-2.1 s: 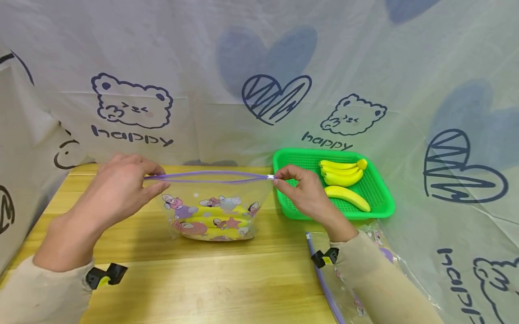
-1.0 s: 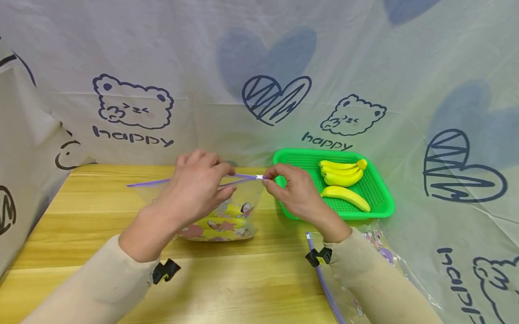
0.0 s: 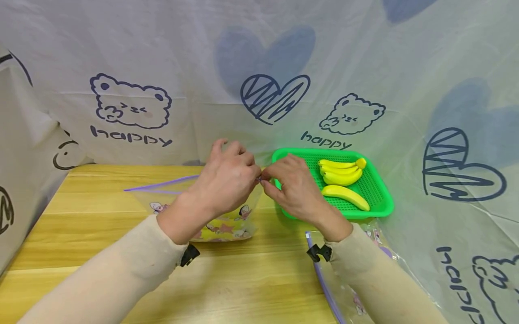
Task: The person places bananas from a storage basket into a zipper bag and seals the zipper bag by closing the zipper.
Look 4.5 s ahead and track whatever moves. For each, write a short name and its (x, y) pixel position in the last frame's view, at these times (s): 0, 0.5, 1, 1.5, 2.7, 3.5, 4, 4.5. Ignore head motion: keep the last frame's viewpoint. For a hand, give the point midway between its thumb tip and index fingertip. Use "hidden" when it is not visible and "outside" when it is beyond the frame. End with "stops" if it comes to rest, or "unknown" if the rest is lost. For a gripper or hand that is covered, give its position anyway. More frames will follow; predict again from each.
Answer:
clear patterned zipper bag filled with bananas: (217, 223) (218, 222) (217, 222) (218, 221) (226, 211) stops
left hand: (253, 174) (245, 176) (248, 180) (240, 181) (204, 183) (177, 185) (170, 185) (184, 188)
right hand: (261, 180) (258, 180) (257, 180) (262, 182) (274, 182) (280, 181) (281, 180) (274, 177)

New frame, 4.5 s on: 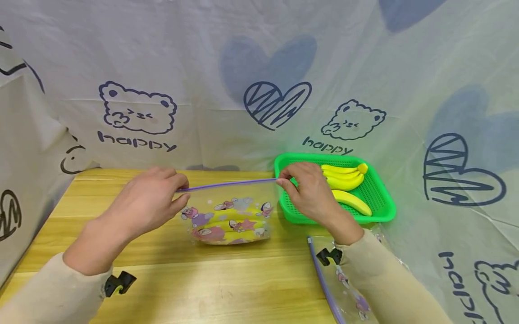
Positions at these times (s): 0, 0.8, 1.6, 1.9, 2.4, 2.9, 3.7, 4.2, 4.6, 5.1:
clear patterned zipper bag filled with bananas: (232, 213) (230, 214) (229, 211) (214, 207) (195, 206) (183, 210) (198, 246) (202, 249) (202, 250) (208, 246)
left hand: (188, 191) (207, 192) (202, 197) (182, 192) (165, 198) (159, 222) (184, 237) (214, 232) (219, 236) (223, 229)
right hand: (277, 181) (264, 178) (260, 164) (252, 171) (221, 212) (211, 220) (221, 236) (221, 230) (219, 229) (225, 224)

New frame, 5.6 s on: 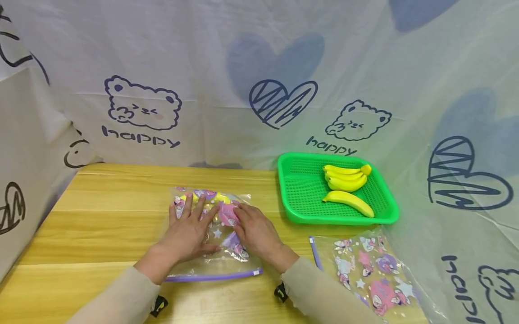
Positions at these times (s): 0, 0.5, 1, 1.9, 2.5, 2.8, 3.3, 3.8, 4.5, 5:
clear patterned zipper bag filled with bananas: (214, 234) (212, 235) (227, 218) (234, 197) (237, 193) stops
empty clear patterned zipper bag: (371, 274) (371, 274) (371, 274) (371, 274) (371, 274) (371, 274) (371, 274) (371, 274) (371, 277) (349, 278)
left hand: (219, 223) (208, 226) (223, 211) (224, 201) (224, 197) (222, 203) (220, 211) (216, 213) (214, 212) unknown
right hand: (233, 214) (223, 229) (240, 213) (245, 196) (247, 194) (249, 198) (266, 213) (298, 228) (305, 245) (281, 256)

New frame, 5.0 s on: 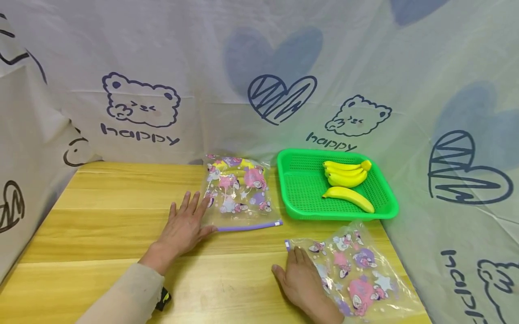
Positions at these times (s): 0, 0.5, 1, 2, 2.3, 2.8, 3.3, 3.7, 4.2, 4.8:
empty clear patterned zipper bag: (349, 273) (323, 272) (297, 269) (249, 256) (238, 256) (233, 255) (235, 249) (235, 249) (231, 245) (225, 240)
right hand: (281, 253) (256, 255) (233, 264) (205, 297) (230, 264) (260, 245) (265, 235) (264, 236) (256, 247) (254, 266)

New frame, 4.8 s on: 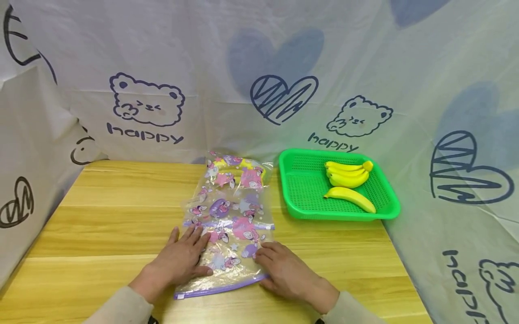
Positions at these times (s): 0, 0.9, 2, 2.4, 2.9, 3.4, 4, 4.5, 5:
empty clear patterned zipper bag: (227, 238) (228, 237) (227, 228) (226, 213) (224, 197) (217, 202) (212, 217) (221, 226) (221, 228)
left hand: (212, 247) (212, 244) (232, 226) (225, 217) (208, 197) (208, 190) (182, 195) (188, 204) (192, 206)
right hand: (255, 264) (255, 250) (250, 214) (246, 195) (250, 170) (239, 199) (258, 204) (271, 199) (268, 204)

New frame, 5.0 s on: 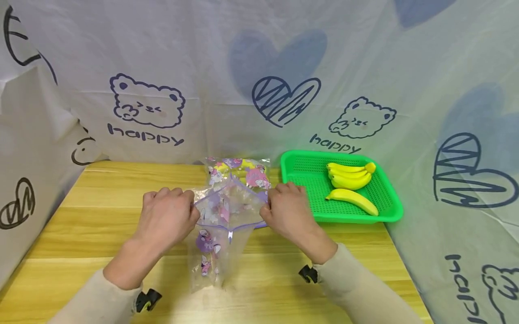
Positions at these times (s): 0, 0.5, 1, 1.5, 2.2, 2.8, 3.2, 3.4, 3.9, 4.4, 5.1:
bunch of yellow bananas: (350, 175) (350, 175) (350, 175) (350, 175) (350, 175) (350, 175) (351, 172) (351, 172) (344, 171) (329, 172) (319, 179)
left hand: (191, 208) (203, 211) (209, 215) (209, 215) (205, 215) (205, 217) stops
right hand: (269, 206) (267, 213) (258, 217) (256, 207) (304, 181) (329, 170) (328, 176) (328, 177) (326, 181) (315, 184) (317, 192)

